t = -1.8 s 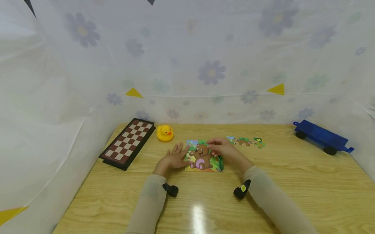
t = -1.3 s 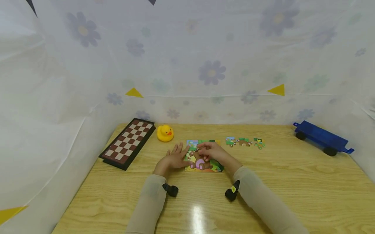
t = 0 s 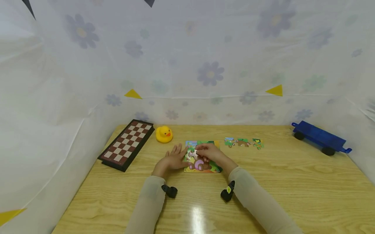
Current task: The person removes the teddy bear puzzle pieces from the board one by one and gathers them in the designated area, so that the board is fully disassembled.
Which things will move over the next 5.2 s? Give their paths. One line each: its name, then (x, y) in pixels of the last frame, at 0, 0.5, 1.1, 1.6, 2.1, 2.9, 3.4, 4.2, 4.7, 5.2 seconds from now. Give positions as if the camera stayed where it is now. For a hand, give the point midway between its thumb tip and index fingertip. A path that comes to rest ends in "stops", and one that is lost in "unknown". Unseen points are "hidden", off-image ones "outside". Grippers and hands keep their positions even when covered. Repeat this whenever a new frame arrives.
puzzle piece with bear paw and pale green patch: (192, 154) (193, 154) (193, 154) (193, 154) (194, 153) (224, 149) (244, 148) (272, 143) stops
right hand: (197, 151) (197, 151) (197, 151) (197, 150) (199, 149) (229, 144) (251, 143) (278, 139) stops

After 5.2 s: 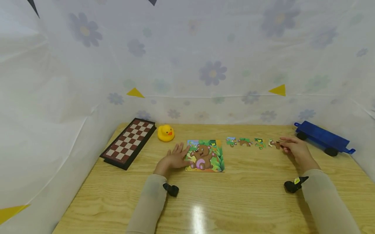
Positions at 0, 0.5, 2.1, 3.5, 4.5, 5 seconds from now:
right hand: (283, 140) (284, 139) (235, 140) (208, 149) stops

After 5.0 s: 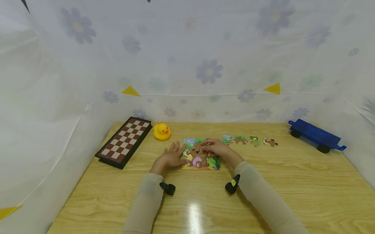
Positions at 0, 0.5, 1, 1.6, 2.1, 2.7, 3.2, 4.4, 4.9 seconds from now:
brown puzzle piece with bear chest: (200, 153) (200, 153) (200, 153) (201, 153) (204, 151) (229, 147) (259, 146) (286, 149) (286, 148)
right hand: (203, 146) (203, 145) (203, 146) (204, 145) (207, 145) (233, 140) (265, 139) (292, 144) (291, 142)

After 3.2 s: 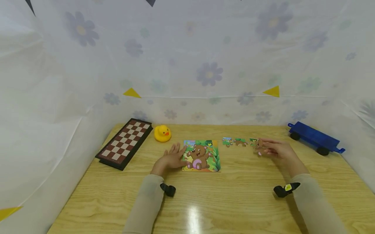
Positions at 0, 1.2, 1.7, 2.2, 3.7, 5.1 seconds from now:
brown puzzle piece with bear chest: (258, 148) (285, 151) (285, 150) hidden (286, 151) (286, 151)
right hand: (264, 141) (292, 146) (291, 144) (279, 140) (219, 151) (215, 151)

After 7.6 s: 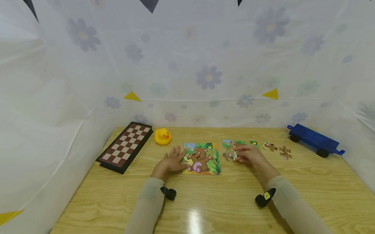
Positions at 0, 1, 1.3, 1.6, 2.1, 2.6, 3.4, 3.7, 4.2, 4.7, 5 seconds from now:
right hand: (237, 151) (235, 150) (231, 150) (227, 149) (216, 152) (202, 158) (193, 160) stops

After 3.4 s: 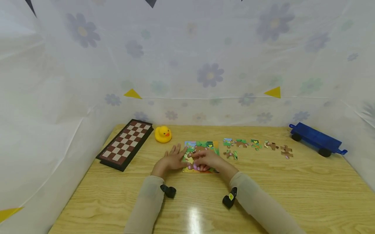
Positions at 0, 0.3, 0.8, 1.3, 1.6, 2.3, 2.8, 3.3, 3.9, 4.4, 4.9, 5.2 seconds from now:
yellow corner puzzle piece with bear foot: (190, 164) (190, 164) (189, 162) (189, 162) (190, 162) (199, 161) (214, 157) (234, 153) (246, 154) stops
right hand: (194, 159) (193, 159) (193, 157) (194, 158) (194, 158) (202, 156) (218, 154) (239, 150) (250, 151) (253, 150) (248, 148) (240, 149)

